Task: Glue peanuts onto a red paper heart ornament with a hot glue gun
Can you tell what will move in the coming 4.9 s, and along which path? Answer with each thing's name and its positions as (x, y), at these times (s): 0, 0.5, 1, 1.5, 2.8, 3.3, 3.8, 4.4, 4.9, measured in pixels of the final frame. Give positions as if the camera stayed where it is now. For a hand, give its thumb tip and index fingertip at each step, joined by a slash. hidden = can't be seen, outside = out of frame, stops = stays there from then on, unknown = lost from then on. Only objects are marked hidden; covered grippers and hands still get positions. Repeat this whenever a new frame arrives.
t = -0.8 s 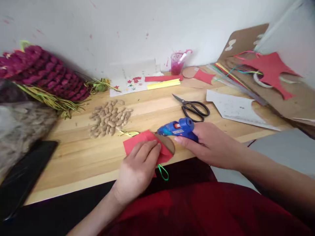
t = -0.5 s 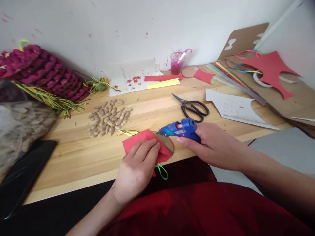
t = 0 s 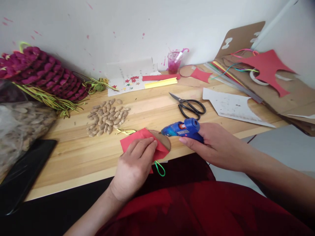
blue hot glue gun: (186, 129) (191, 132) (194, 134) (200, 142) (202, 147) (202, 149) (200, 143) (178, 135) (200, 125)
right hand: (179, 137)/(195, 146) (184, 140)/(197, 148) (187, 143)/(197, 151) (194, 152)/(203, 160) (196, 158)/(208, 166) (197, 161)/(205, 168) (193, 152)/(203, 161) (177, 143)/(182, 146) (192, 136)/(206, 145)

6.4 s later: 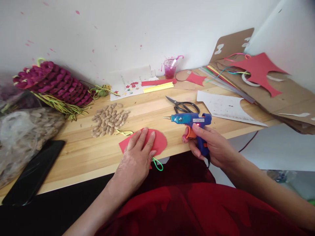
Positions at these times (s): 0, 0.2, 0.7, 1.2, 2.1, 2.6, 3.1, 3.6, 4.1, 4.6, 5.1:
blue hot glue gun: (194, 122) (191, 121) (193, 123) (195, 123) (190, 121) (180, 119) (195, 118) (247, 99) (226, 109) (228, 111) (228, 111)
left hand: (152, 150)/(156, 136) (154, 150)/(160, 136) (159, 155)/(165, 141) (154, 153)/(152, 135) (152, 155)/(156, 139) (159, 158)/(166, 142) (154, 157)/(161, 141) (159, 162)/(166, 142) (143, 165)/(147, 166) (147, 180)/(145, 156) (139, 168)/(147, 155)
right hand: (191, 123)/(188, 136) (188, 123)/(184, 136) (188, 126)/(186, 137) (191, 125)/(187, 136) (184, 123)/(181, 132) (174, 119)/(172, 125) (193, 117)/(186, 125) (241, 102)/(235, 108) (233, 113)/(226, 103) (163, 159)/(155, 135) (136, 181)/(145, 133)

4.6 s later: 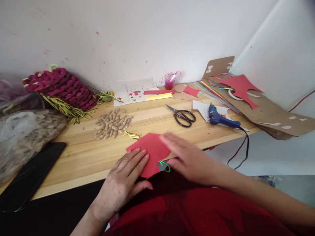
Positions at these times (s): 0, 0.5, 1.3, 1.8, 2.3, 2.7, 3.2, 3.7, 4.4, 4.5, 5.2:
red paper heart ornament: (150, 152) (147, 151) (147, 153) (147, 150) (148, 147) (147, 149) (147, 151) (147, 149) (150, 146) (150, 145) (158, 110)
left hand: (149, 182)/(148, 158) (143, 170)/(149, 157) (141, 181)/(147, 167) (140, 174)/(147, 166) (142, 176)/(147, 167) (142, 172)/(148, 167) (151, 178)/(145, 164) (142, 173)/(144, 166) (130, 170)/(130, 162) (131, 172)/(127, 161) (125, 126)/(113, 87)
right hand: (166, 160)/(158, 139) (140, 182)/(147, 137) (138, 209)/(135, 156) (145, 162)/(149, 130) (132, 188)/(132, 148) (139, 171)/(147, 133) (155, 167)/(166, 132) (136, 187)/(135, 141) (137, 177)/(127, 157) (141, 170)/(125, 160) (165, 95)/(152, 91)

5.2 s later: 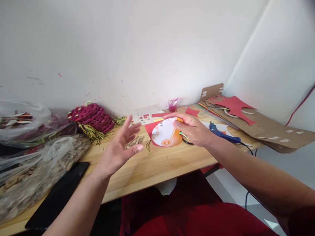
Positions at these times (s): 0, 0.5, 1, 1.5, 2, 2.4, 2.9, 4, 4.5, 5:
red paper heart ornament: (167, 132) (149, 108) (145, 121) (137, 116) (132, 111) (132, 111) (134, 112) (144, 120) (139, 117) (137, 113)
black scissors: (186, 134) (186, 134) (186, 134) (186, 134) (185, 134) (170, 115) (158, 115) (154, 127) (158, 117) (157, 119)
left hand: (144, 145)/(134, 117) (149, 111)/(144, 107) (135, 120)/(144, 115) (137, 116)/(132, 108) (131, 111)/(129, 105) (130, 110)/(128, 104) (137, 113)/(133, 107) (151, 125)/(147, 121) (144, 118)/(139, 116) (137, 116)/(133, 113)
right hand: (171, 122)/(162, 118) (176, 91)/(166, 93) (157, 117)/(157, 121) (177, 127)/(184, 131) (186, 135)/(186, 132) (164, 113)/(171, 118) (146, 122)/(156, 121) (150, 128)/(152, 130) (146, 120)/(153, 123) (148, 120)/(155, 125)

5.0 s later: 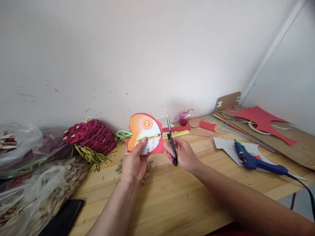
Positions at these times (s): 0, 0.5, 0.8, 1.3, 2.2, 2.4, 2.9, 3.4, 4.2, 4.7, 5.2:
black scissors: (172, 142) (169, 151) (170, 150) (170, 149) (168, 150) (168, 150) (168, 150) (170, 147) stops
left hand: (146, 138)/(140, 133) (144, 139)/(139, 133) (145, 139)/(139, 133) (144, 138)/(138, 133) (144, 139)/(138, 132) (144, 138)/(138, 132) (145, 137)/(138, 132) (149, 139)/(142, 134) (153, 139)/(145, 135) (150, 139)/(142, 135) (148, 139)/(139, 132)
right hand: (160, 145)/(168, 149) (156, 153)/(167, 158) (158, 152)/(167, 158) (158, 151)/(170, 160) (156, 152)/(173, 159) (156, 152)/(173, 159) (157, 153)/(171, 158) (159, 148)/(174, 155) stops

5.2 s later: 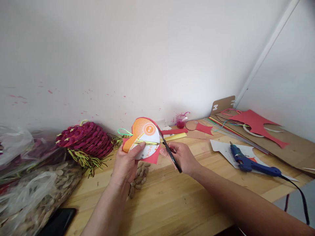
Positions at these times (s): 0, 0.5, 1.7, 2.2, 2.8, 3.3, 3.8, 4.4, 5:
left hand: (146, 142)/(136, 135) (150, 143)/(141, 137) (147, 141)/(137, 136) (149, 142)/(138, 136) (148, 142)/(137, 136) (148, 143)/(136, 136) (147, 143)/(135, 135) (144, 141)/(128, 131) (146, 142)/(132, 132)

